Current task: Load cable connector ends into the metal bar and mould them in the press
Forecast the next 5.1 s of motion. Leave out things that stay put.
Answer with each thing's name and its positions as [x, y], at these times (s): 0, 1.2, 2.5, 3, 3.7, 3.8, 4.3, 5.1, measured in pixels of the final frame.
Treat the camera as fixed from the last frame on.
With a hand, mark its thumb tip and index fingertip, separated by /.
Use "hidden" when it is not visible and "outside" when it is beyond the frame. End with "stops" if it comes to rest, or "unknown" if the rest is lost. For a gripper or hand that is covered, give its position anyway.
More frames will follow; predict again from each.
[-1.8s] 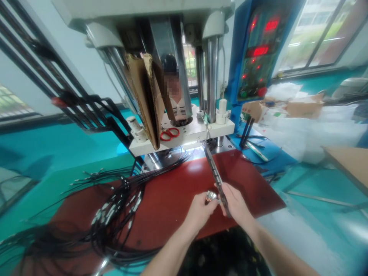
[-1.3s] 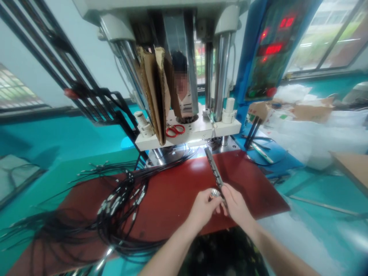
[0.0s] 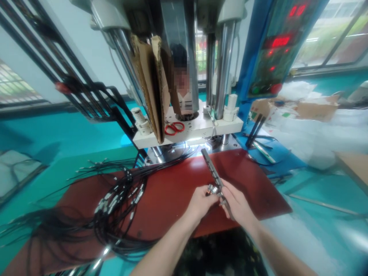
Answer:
slotted metal bar: [217, 181] [212, 183] [214, 184] [212, 185] stops
bunch of black cables with metal connectors: [212, 191] [208, 189] [206, 198] [204, 198] [202, 199] stops
left hand: [219, 197]/[219, 199] [215, 191]/[213, 194] [198, 180]/[199, 179] [207, 182]/[204, 189] [193, 172]/[197, 180] [195, 172]/[197, 180] [202, 177]/[198, 184] [194, 172]/[189, 173]
right hand: [223, 187]/[217, 179] [219, 190]/[213, 181] [220, 190]/[215, 181] [219, 193]/[213, 184] [219, 189]/[214, 182] [218, 190]/[214, 183] stops

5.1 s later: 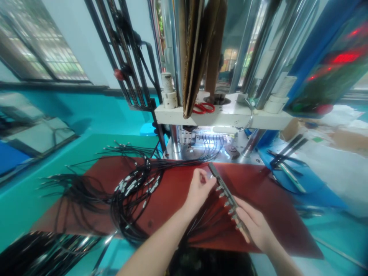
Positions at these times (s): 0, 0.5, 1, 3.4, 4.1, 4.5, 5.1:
slotted metal bar: [229, 199] [229, 199] [228, 200] hidden [228, 189] [237, 208] [243, 212]
bunch of black cables with metal connectors: [215, 210] [215, 209] [214, 209] [209, 181] [224, 191] [220, 207] [225, 211]
slotted metal bar: [209, 136] [209, 136] [209, 136] [217, 136] [248, 163] [285, 182] [297, 202]
bunch of black cables with moulded ends: [209, 153] [209, 153] [209, 153] [219, 157] [249, 184] [257, 216] [275, 232]
left hand: [215, 180]/[209, 180] [212, 180]/[210, 189] [219, 183]/[214, 189] [211, 189]/[215, 177] [250, 201]/[248, 207] [257, 248]/[253, 256] [268, 265]/[264, 272]
right hand: [236, 206]/[229, 198] [237, 207]/[229, 198] [236, 204]/[227, 194] [233, 131]/[230, 133] [267, 161]/[262, 164] [296, 185]/[293, 185] [292, 207]/[278, 205]

